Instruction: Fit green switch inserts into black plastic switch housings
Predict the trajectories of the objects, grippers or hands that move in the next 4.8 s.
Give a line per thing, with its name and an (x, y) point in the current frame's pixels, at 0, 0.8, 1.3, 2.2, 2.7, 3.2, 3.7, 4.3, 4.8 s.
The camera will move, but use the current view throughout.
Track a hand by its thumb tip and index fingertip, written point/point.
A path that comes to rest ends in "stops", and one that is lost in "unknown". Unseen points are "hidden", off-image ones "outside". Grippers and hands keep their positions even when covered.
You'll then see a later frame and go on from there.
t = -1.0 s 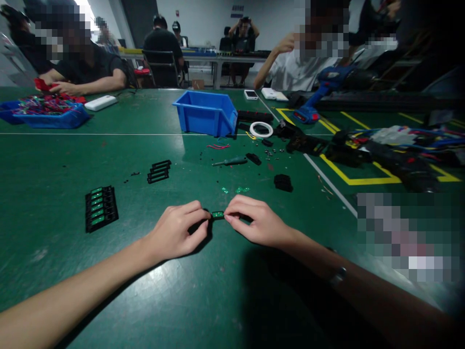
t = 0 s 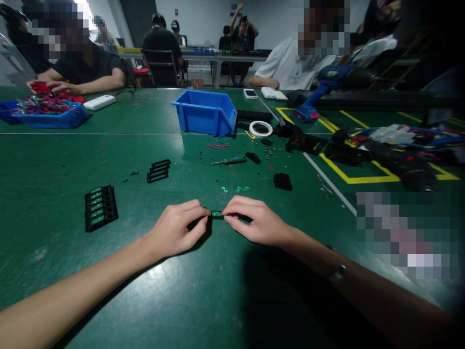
left hand: (206, 220)/(213, 218) (205, 218)/(211, 217) (206, 218)/(213, 216) (206, 220)/(213, 218) (206, 220)/(213, 217) (206, 220)/(213, 217) (205, 218)/(211, 216) (201, 233)/(214, 219) (205, 236)/(218, 219)
right hand: (228, 220)/(223, 219) (229, 218)/(223, 220) (229, 218)/(222, 219) (229, 218)/(222, 221) (229, 218)/(223, 220) (229, 218)/(223, 221) (229, 218)/(223, 220) (232, 232)/(219, 222) (232, 233)/(218, 219)

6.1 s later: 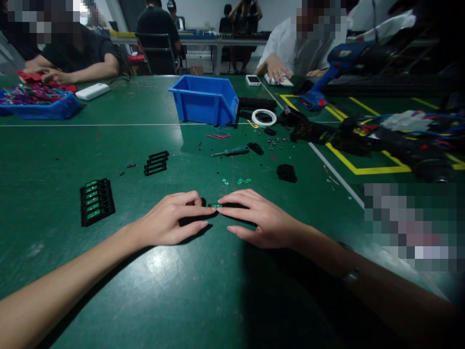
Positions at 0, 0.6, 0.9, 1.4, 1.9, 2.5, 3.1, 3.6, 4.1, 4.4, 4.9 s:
left hand: (205, 224)/(218, 212) (205, 229)/(219, 213) (205, 230)/(218, 212) (206, 229)/(218, 212) (207, 228)/(218, 214) (207, 227)/(217, 212) (207, 228)/(217, 212) (209, 234)/(221, 216) stops
right hand: (232, 228)/(217, 213) (231, 228)/(217, 212) (231, 226)/(218, 212) (232, 225)/(219, 212) (231, 223)/(218, 213) (233, 220)/(218, 212) (233, 220)/(218, 213) (234, 219)/(220, 213) (233, 218)/(221, 210) stops

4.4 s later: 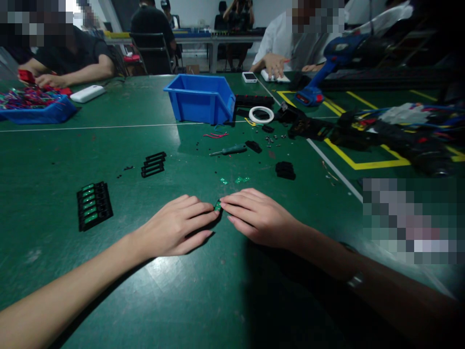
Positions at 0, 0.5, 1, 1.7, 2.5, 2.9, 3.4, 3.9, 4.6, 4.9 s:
left hand: (209, 234)/(223, 215) (210, 233)/(224, 214) (208, 228)/(218, 210) (211, 224)/(219, 210) (211, 221)/(218, 212) (215, 220)/(215, 217) (213, 219)/(217, 214) (209, 216)/(219, 207) stops
right hand: (231, 217)/(220, 209) (230, 216)/(220, 205) (229, 216)/(218, 204) (229, 216)/(218, 204) (228, 218)/(217, 206) (229, 220)/(219, 205) (231, 219)/(216, 207) (232, 215)/(220, 200) (232, 215)/(219, 194) (235, 215)/(222, 198)

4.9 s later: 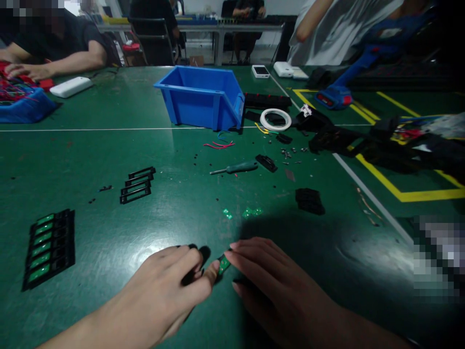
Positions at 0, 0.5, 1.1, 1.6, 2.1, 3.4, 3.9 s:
green switch insert: (224, 265) (226, 276) (227, 278) (228, 279) (222, 299) (221, 312) (222, 334)
black plastic switch housing: (221, 268) (224, 277) (225, 279) (226, 281) (219, 306) (220, 323) outside
left hand: (203, 284)/(219, 271) (207, 293)/(212, 290) (212, 291)/(215, 293) (215, 294)/(221, 287) (207, 316)/(215, 300) (216, 345)/(218, 311) (214, 344)/(217, 329)
right hand: (241, 286)/(224, 259) (242, 286)/(227, 272) (241, 287)/(226, 279) (242, 293)/(228, 284) (239, 315)/(223, 296) outside/(231, 309) outside/(228, 334)

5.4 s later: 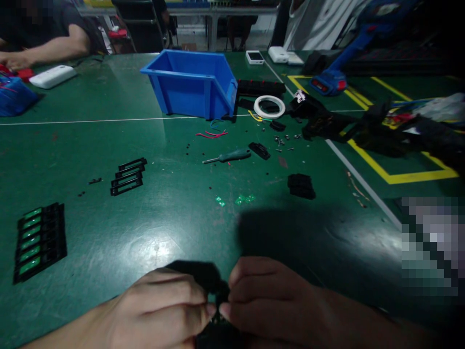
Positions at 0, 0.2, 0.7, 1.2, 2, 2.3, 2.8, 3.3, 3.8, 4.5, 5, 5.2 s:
green switch insert: (217, 317) (217, 315) (217, 301) (210, 293) (214, 291) (216, 288) (215, 276) (214, 270) stops
black plastic switch housing: (217, 330) (217, 327) (215, 306) (209, 293) (212, 286) (214, 284) (214, 273) (212, 267) stops
left hand: (210, 347)/(218, 331) (210, 341)/(220, 318) (195, 310)/(212, 291) (203, 300)/(213, 286) (204, 300)/(224, 273) (203, 298)/(229, 272) (203, 285)/(226, 261) (205, 279)/(224, 255) (206, 278)/(223, 254) stops
right hand: outside/(226, 334) outside/(227, 327) (236, 325)/(223, 296) (228, 310)/(218, 284) (215, 316)/(207, 300) (218, 314)/(207, 300) (220, 295)/(215, 285) (221, 283)/(218, 282) (220, 281)/(219, 285) (222, 275)/(220, 284) (222, 270)/(220, 286) (222, 269)/(219, 286)

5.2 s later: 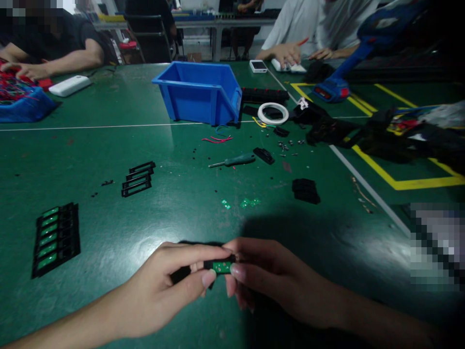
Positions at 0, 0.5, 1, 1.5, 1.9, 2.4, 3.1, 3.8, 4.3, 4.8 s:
green switch insert: (222, 268) (222, 268) (222, 268) (221, 268) (222, 268) (222, 269) (222, 270) (225, 277) (226, 275) (224, 268)
left hand: (211, 276)/(232, 252) (211, 274)/(231, 251) (210, 275)/(230, 250) (211, 276)/(229, 250) (212, 273)/(230, 250) (212, 275)/(231, 254) (212, 276)/(230, 252) (214, 281)/(239, 264) (214, 280)/(238, 262) (218, 284)/(235, 256)
right hand: (231, 268)/(227, 285) (231, 269)/(227, 286) (230, 274)/(226, 285) (229, 278)/(225, 285) (230, 277)/(226, 285) (231, 278)/(227, 285) (228, 284)/(226, 285) (223, 300)/(229, 288) (224, 294)/(226, 284) (223, 276)/(232, 304)

